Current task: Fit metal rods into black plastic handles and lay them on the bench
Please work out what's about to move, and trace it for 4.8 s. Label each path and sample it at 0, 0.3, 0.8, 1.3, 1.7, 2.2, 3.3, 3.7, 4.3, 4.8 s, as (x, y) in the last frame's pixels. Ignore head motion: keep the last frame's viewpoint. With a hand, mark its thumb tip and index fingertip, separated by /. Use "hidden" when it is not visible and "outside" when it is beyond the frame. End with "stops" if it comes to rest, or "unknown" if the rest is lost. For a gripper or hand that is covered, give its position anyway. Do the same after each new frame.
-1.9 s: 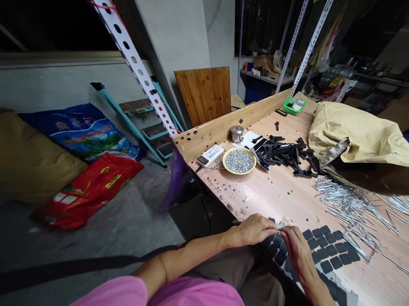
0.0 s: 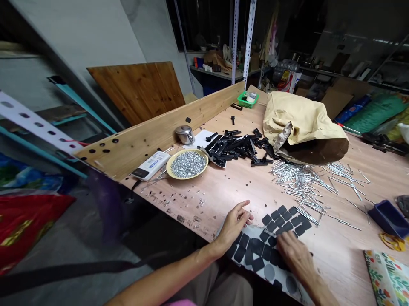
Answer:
thin metal rod: (268, 232) (276, 227) hidden hidden hidden hidden hidden hidden hidden hidden
left hand: (250, 212)/(250, 201) (251, 211)/(250, 201) (240, 215)/(244, 204) (233, 188)/(235, 181) (243, 177)/(244, 170) (244, 172)/(248, 171) (243, 168)/(245, 171) (244, 168)/(245, 172) (249, 179)/(246, 178) (253, 175)/(253, 177)

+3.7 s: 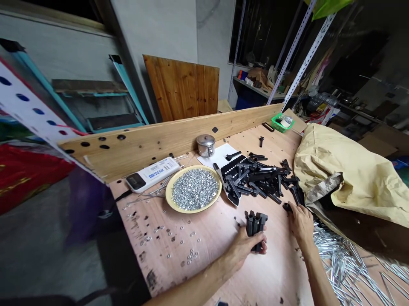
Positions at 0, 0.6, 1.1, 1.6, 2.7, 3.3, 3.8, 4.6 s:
bunch of black plastic handles: (256, 228) (256, 243) (264, 239) (259, 233) (258, 227) (277, 270) (285, 304) outside
left hand: (268, 234)/(264, 230) (270, 255)/(264, 244) (278, 250)/(274, 245) (272, 238)/(268, 237) (269, 234)/(268, 230) (290, 304)/(285, 282) outside outside

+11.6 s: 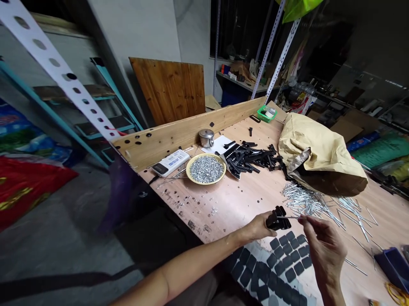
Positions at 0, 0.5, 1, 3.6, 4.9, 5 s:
bunch of black plastic handles: (278, 220) (276, 219) (271, 210) (275, 200) (262, 195) (262, 195)
left hand: (280, 238)/(285, 220) (276, 233)/(279, 220) (274, 215)/(274, 203) (255, 186)/(249, 192) (237, 257)/(243, 254) (229, 242)/(234, 243)
right hand: (303, 221)/(304, 217) (288, 219)/(287, 217) (299, 226)/(300, 221) (265, 198)/(269, 198) unknown

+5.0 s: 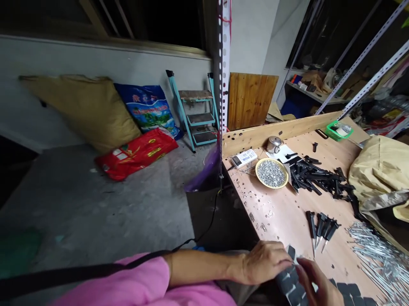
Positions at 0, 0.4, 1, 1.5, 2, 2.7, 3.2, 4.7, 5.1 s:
thin metal rod: hidden hidden (261, 192) (263, 195) (272, 203) (266, 203) (241, 197) (283, 221) (287, 229)
handful of small metal washers: hidden hidden hidden (296, 206) (290, 208) (282, 211) (292, 219) stops
left hand: (291, 260)/(293, 263) (270, 199)/(267, 202) (264, 193)/(262, 199) (264, 197)/(262, 202) (271, 206)/(273, 204) (267, 205)/(267, 212) (241, 199)/(242, 207) (284, 225)/(286, 223) (285, 233)/(291, 229)
right hand: (299, 266)/(295, 262) (277, 182)/(276, 177) (272, 173)/(269, 176) (295, 201)/(291, 205) (290, 212)/(289, 209) (280, 217)/(279, 211) (244, 198)/(239, 195) (289, 221)/(297, 223) (292, 233)/(294, 230)

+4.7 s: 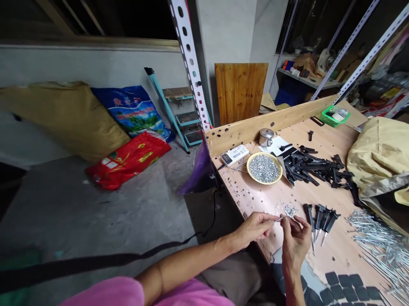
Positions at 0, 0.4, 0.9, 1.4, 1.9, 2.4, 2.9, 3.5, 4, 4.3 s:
thin metal rod: (278, 218) (283, 226) (288, 235) (295, 242) (301, 258) (302, 260) (312, 269) (314, 280) (316, 286) (316, 281)
left hand: (279, 223)/(281, 220) (280, 232)/(287, 226) (280, 236)/(291, 233) (286, 243)/(298, 239) (287, 256)/(304, 258) (294, 261)/(304, 260) (312, 274)/(313, 265) (303, 279)/(315, 280) (306, 283)/(315, 286) (306, 281)/(314, 282)
right hand: (284, 219)/(293, 219) (288, 231)/(290, 227) (295, 233)/(290, 232) (300, 245)/(297, 239) (306, 263)/(300, 257) (308, 263)/(302, 258) (321, 272)/(314, 268) (323, 289)/(319, 285) (323, 297)/(320, 293) (324, 293)/(318, 290)

